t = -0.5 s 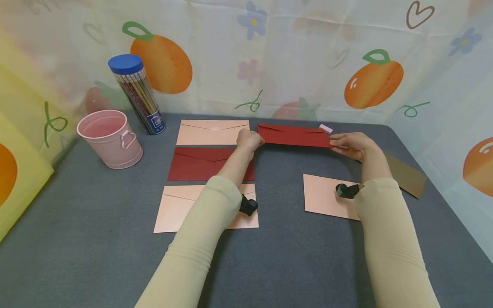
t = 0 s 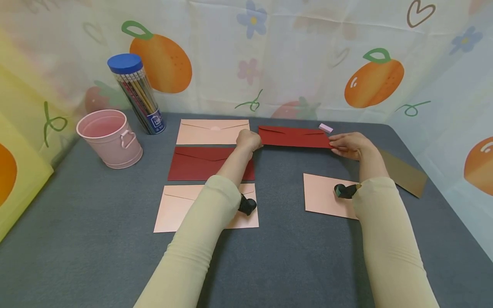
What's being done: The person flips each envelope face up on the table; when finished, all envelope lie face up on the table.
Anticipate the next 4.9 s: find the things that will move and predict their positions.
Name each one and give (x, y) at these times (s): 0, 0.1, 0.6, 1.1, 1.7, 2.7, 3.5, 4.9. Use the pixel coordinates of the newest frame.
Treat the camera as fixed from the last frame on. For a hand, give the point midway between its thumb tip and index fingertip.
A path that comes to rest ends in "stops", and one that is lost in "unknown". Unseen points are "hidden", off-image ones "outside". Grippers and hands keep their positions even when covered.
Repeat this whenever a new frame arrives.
pale pink envelope: (340, 198) (340, 198) (340, 198) (340, 198) (340, 198) (340, 198) (346, 199) (342, 187)
left hand: (254, 143) (254, 142) (254, 141) (260, 140) (266, 141) (307, 165) (307, 182) (301, 174)
right hand: (322, 140) (324, 140) (321, 142) (321, 140) (323, 137) (327, 168) (329, 184) (328, 176)

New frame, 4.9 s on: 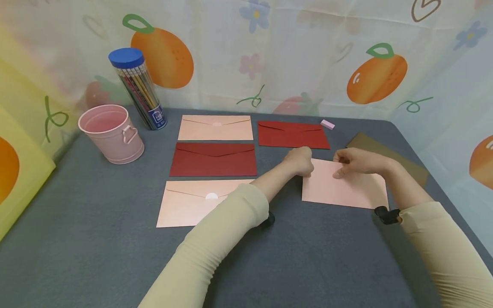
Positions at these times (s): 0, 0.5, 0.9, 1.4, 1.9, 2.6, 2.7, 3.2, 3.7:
pale pink envelope: (344, 183) (330, 167) (320, 153) (309, 142) (304, 136) (305, 135) (304, 137) (300, 152) (299, 159)
left hand: (303, 171) (292, 149) (281, 139) (268, 133) (261, 132) (256, 133) (255, 136) (256, 145) (256, 155)
right hand: (330, 172) (340, 156) (347, 146) (344, 148) (339, 146) (338, 145) (338, 147) (335, 154) (331, 156)

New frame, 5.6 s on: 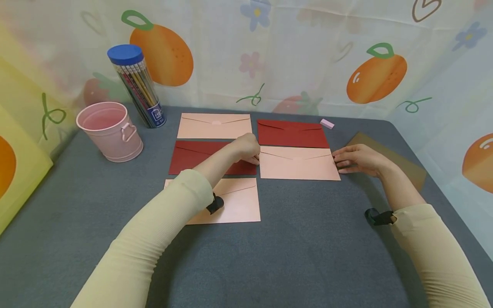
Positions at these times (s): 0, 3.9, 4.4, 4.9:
olive gold envelope: (394, 159) (378, 166) (369, 167) (351, 147)
right hand: (327, 156) (401, 170) (390, 167) (384, 161)

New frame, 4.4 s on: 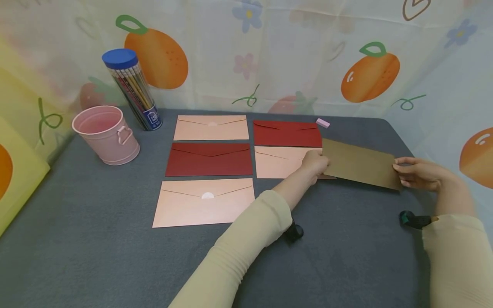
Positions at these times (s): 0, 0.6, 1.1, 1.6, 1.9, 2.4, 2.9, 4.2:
olive gold envelope: (360, 164) (341, 145) (327, 138) (317, 138) (313, 137) (306, 137) (307, 148) hidden
left hand: (324, 159) (305, 148) (290, 137) (276, 145) (268, 145) (257, 145) (256, 152) unknown
right hand: (386, 165) (379, 159) (365, 153) (356, 153) (351, 153) (344, 156) (339, 157) unknown

